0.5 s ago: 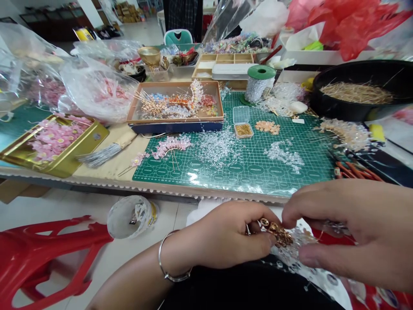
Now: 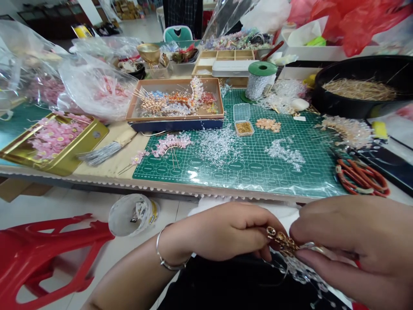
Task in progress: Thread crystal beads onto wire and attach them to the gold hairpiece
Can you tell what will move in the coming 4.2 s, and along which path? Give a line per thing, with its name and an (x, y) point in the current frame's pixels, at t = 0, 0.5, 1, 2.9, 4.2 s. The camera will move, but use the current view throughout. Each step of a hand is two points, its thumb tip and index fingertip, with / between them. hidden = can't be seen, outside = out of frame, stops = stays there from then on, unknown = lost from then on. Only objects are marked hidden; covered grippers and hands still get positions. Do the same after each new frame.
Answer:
gold hairpiece with crystal beads: (285, 242) hidden hidden (266, 163) (262, 165)
left hand: (264, 238)/(288, 249) (281, 215)/(282, 229) (290, 231)/(294, 232) (266, 174)/(269, 167) (253, 183)/(266, 169)

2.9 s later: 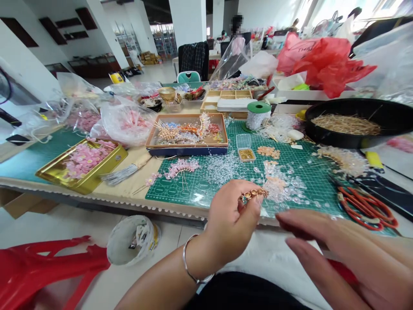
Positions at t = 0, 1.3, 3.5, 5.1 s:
gold hairpiece with crystal beads: (261, 191) (258, 193) (247, 174) (268, 202)
left hand: (262, 200)/(263, 194) (253, 206)/(260, 196) (242, 187)/(252, 177) (261, 220)/(271, 208)
right hand: (284, 239)/(276, 215) (264, 218)/(266, 247) (258, 242)/(256, 211) (288, 179)/(288, 182)

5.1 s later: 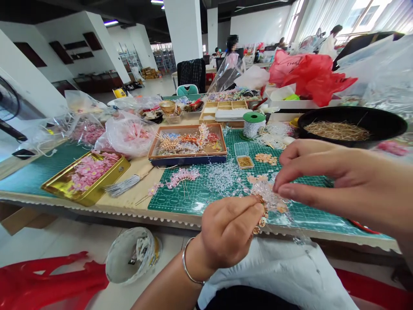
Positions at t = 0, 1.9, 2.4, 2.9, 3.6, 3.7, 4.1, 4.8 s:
gold hairpiece with crystal beads: (263, 207) (241, 187) (239, 182) (246, 182) (246, 188) (244, 187) (239, 187) (247, 190)
left hand: (258, 223)/(266, 211) (239, 194)/(246, 195) (240, 188)/(244, 187) (242, 188)/(248, 183) (246, 193)/(248, 189) (244, 192)/(245, 188) (239, 192)/(241, 188) (241, 197)/(251, 190)
right hand: (279, 185)/(281, 188) (275, 235)/(255, 224) (274, 241)/(259, 218) (250, 202)/(248, 196) (255, 206)/(251, 220) (250, 212)/(246, 229) (253, 220)/(248, 237) (254, 204)/(253, 197)

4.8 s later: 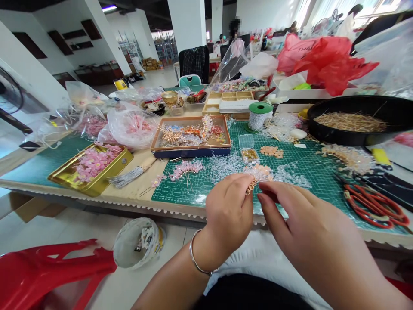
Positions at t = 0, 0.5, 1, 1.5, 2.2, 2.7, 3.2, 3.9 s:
right hand: (261, 196)/(259, 188) (266, 188)/(263, 189) (259, 194)/(260, 193) (261, 188)/(257, 190) (261, 187)/(256, 192) (260, 181)/(256, 184) (262, 182)/(259, 187) (260, 178)/(265, 188)

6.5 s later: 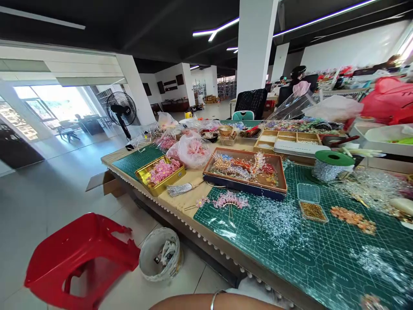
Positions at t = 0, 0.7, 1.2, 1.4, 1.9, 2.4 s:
gold hairpiece with crystal beads: hidden hidden outside (387, 309) outside outside

